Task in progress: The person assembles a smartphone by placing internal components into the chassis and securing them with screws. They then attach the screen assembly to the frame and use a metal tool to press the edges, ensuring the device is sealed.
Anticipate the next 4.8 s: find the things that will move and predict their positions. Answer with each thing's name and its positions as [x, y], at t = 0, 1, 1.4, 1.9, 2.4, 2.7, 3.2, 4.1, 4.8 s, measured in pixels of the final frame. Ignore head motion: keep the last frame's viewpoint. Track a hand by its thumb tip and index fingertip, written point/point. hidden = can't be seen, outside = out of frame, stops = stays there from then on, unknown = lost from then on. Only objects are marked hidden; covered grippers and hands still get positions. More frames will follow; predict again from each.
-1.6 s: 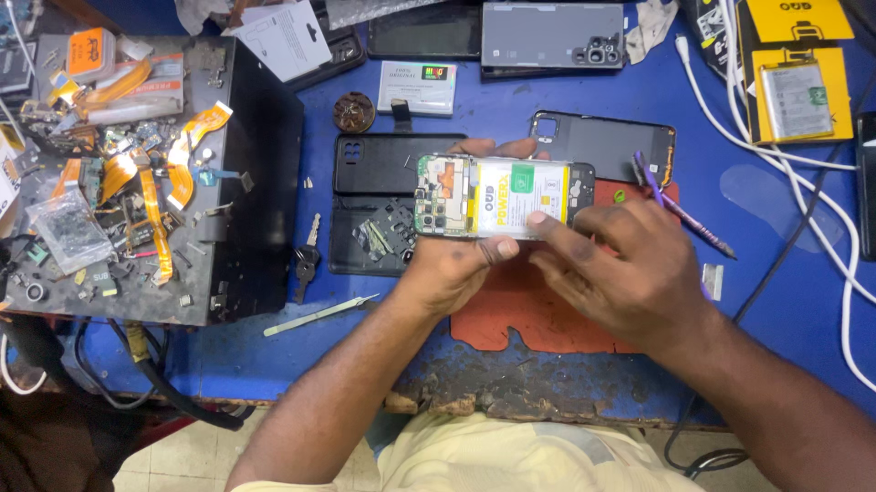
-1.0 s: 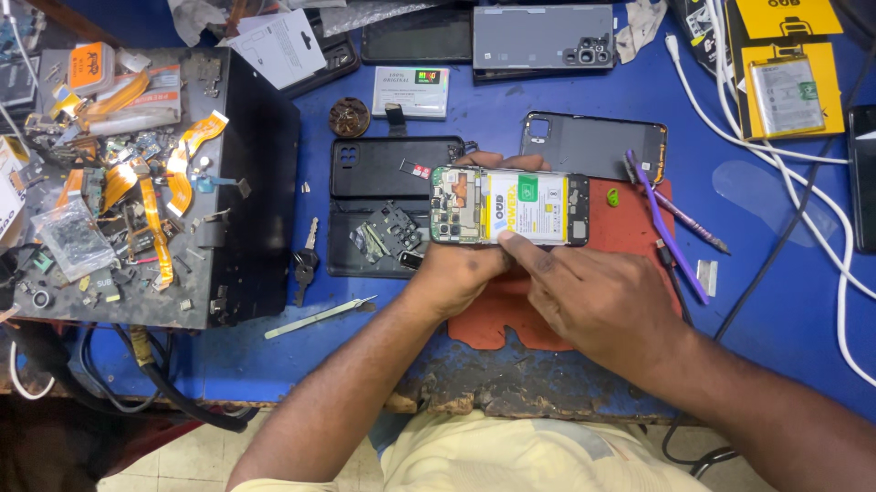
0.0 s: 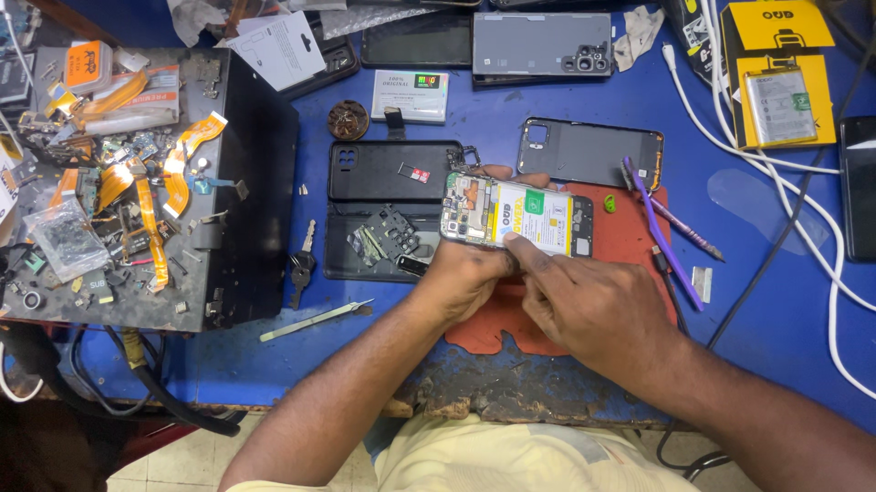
opened smartphone with exposed battery: [516, 216] [497, 270] [540, 240] [544, 286] [545, 288] [545, 285] [541, 294] [541, 288] [545, 281]
black motherboard cover plate: [386, 239] [386, 239] [386, 239] [396, 250] [396, 234] [396, 234] [395, 234] [508, 289] [503, 285]
left hand: [529, 261]/[510, 174] [514, 317]/[494, 232] [537, 304]/[518, 187] [401, 233]/[378, 216] [406, 242]/[383, 204] [379, 213]/[369, 209] [363, 201]/[369, 194] [386, 253]/[384, 238] [382, 240]/[378, 237]
right hand: [531, 288]/[513, 237] [536, 333]/[541, 276] [569, 295]/[568, 230] [582, 327]/[563, 278] [582, 321]/[563, 274] [581, 323]/[567, 272] [552, 287]/[550, 256] [526, 330]/[503, 279] [524, 328]/[503, 285]

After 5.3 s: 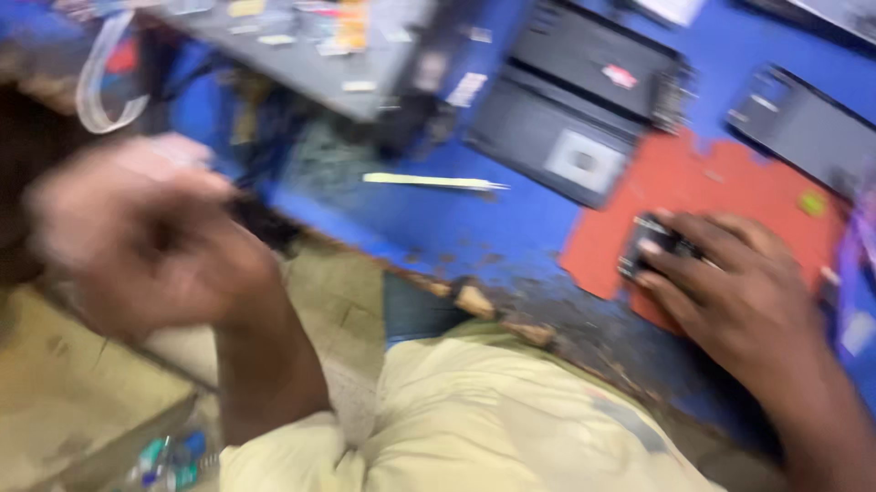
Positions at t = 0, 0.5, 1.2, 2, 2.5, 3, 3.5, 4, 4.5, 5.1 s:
opened smartphone with exposed battery: [677, 260] [661, 285] [674, 265] [758, 225] [734, 216] [725, 214] [712, 211] [726, 207] [734, 204] [739, 211]
black motherboard cover plate: [649, 247] [643, 266] [650, 257] [679, 221] [674, 217] [674, 218] [669, 220] [676, 216] stops
right hand: [650, 286]/[659, 257] [648, 293]/[652, 263] [646, 293]/[654, 254] [673, 265]/[698, 205] [660, 271]/[680, 210] [656, 265]/[675, 206] [651, 275]/[653, 232] [679, 295]/[673, 272] [661, 289]/[659, 265] [684, 294]/[674, 270]

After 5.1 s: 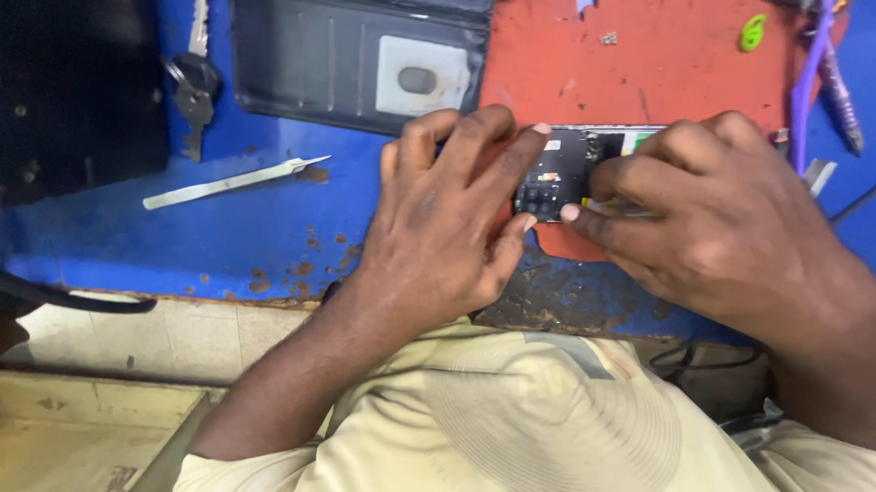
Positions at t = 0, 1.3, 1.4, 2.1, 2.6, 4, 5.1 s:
opened smartphone with exposed battery: [623, 164] [628, 175] [637, 173] [641, 166] stops
purple precision screwdriver: [838, 93] [838, 93] [838, 93] [812, 58] outside [783, 27] [737, 78]
left hand: [520, 232]/[537, 137] [522, 226]/[527, 132] [523, 227]/[528, 129] [505, 166]/[523, 110] outside [619, 96]/[610, 75] [577, 36]/[568, 25]
right hand: [608, 245]/[586, 222] [578, 215]/[573, 150] [578, 216]/[570, 146] [835, 100]/[859, 30] [788, 17]/outside [753, 48]/outside [711, 100]/[813, 52]

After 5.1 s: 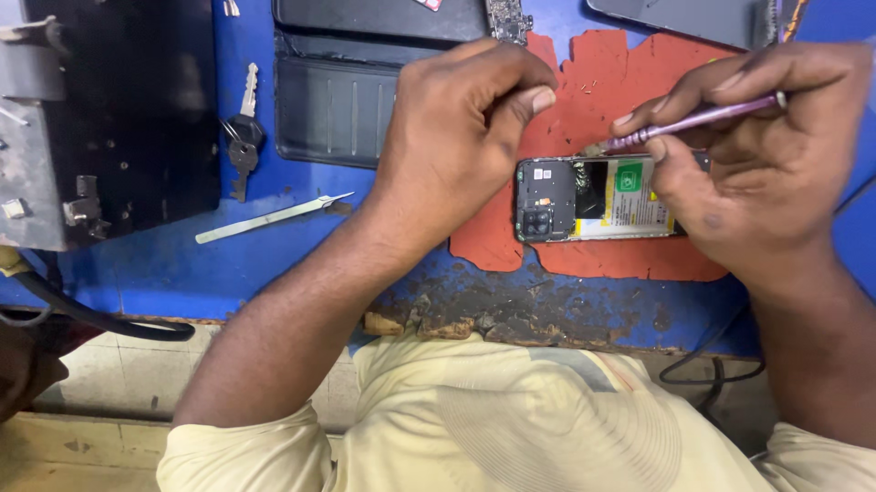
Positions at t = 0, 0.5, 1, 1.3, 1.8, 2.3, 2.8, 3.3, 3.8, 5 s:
purple precision screwdriver: [687, 124] [674, 132] [649, 164] [612, 163] [604, 164] [604, 170] [718, 121] [695, 123] [697, 124] [601, 201]
left hand: [547, 96]/[539, 88] [539, 95]/[536, 87] [545, 100]/[536, 95] [550, 113]/[541, 102] [551, 124]/[544, 107] [555, 126]/[551, 113] [567, 142]/[562, 129] [570, 145]/[566, 132] [564, 148]/[558, 135] [559, 130]/[548, 116]
right hand: [671, 142]/[746, 102] [651, 144]/[719, 108] [625, 161]/[670, 133] [604, 176]/[626, 163] [595, 179]/[640, 146] [590, 180]/[629, 146] [669, 131]/[730, 96] [654, 136]/[746, 100] [652, 134]/[742, 95] [590, 225]/[602, 201]

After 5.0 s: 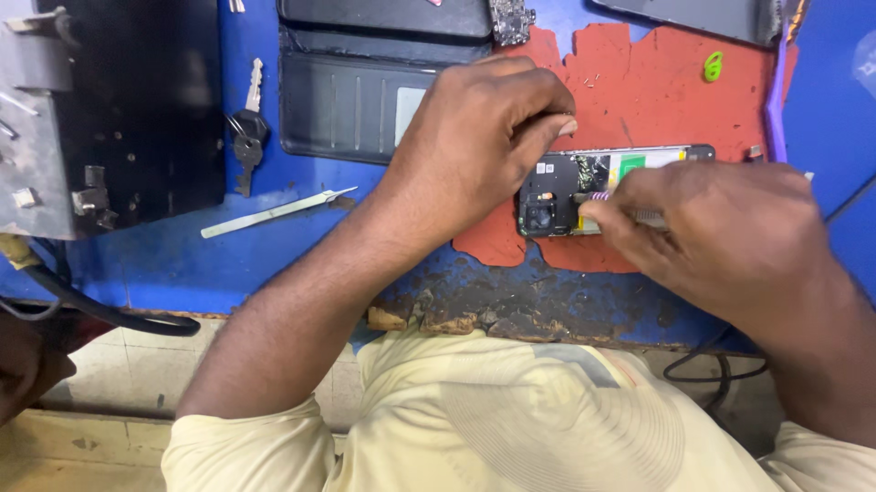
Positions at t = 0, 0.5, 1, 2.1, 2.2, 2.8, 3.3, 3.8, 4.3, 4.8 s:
purple precision screwdriver: [609, 198] [602, 199] [599, 197] [711, 130] [724, 126] [724, 126] [717, 141] [608, 183] [580, 181] [568, 175]
left hand: [567, 128]/[556, 114] [570, 127]/[559, 117] [566, 123]/[563, 113] [576, 150]/[571, 134] [577, 150]/[572, 134] [585, 155]/[579, 142] [576, 148]/[571, 134] [529, 55]/[515, 44] [533, 61]/[508, 46] [551, 80]/[511, 56]
right hand: [598, 223]/[609, 198] [599, 222]/[615, 207] [592, 218]/[620, 183] [665, 140]/[746, 92] [667, 135]/[742, 94] [666, 137]/[721, 107] [671, 140]/[731, 115] [576, 181]/[616, 173] [557, 190]/[589, 179] [557, 199]/[580, 182]

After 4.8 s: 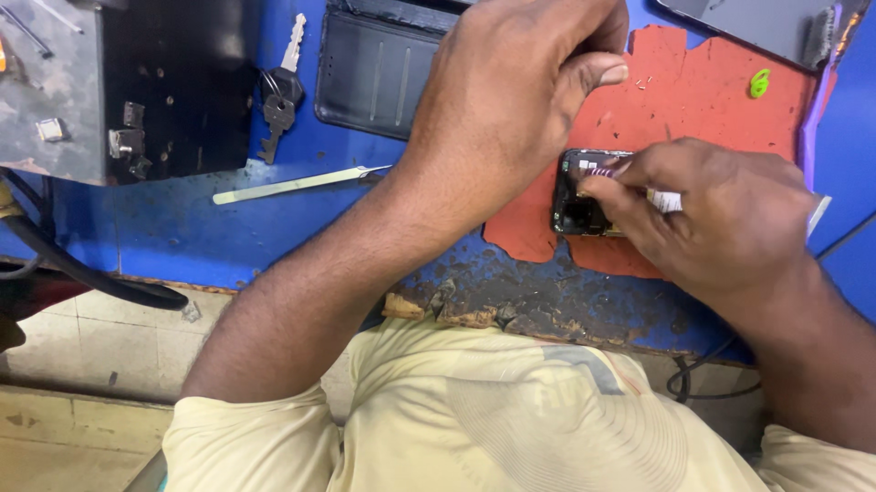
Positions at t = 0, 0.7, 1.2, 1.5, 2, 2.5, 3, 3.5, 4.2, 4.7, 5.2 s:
purple precision screwdriver: [612, 172] [609, 170] [783, 131] [782, 130] [783, 129] [621, 206] [594, 206] hidden hidden [777, 129] [745, 141]
left hand: [633, 69]/[597, 39] [631, 87]/[598, 60] [631, 125]/[615, 93] [625, 130]/[612, 100] [618, 121]/[599, 96] [623, 73]/[589, 52] [622, 77]/[588, 55] [590, 78]/[602, 66] [598, 88]/[653, 40] [614, 119]/[678, 56] [612, 136]/[672, 59]
right hand: [595, 195]/[626, 179] [593, 192]/[625, 178] [724, 120]/[744, 110] [713, 126]/[741, 100] [715, 123]/[750, 106] [606, 214]/[639, 218] [592, 223]/[620, 213] [584, 215]/[609, 205] [582, 226]/[615, 206] [715, 128]/[747, 107] [681, 144]/[786, 112]

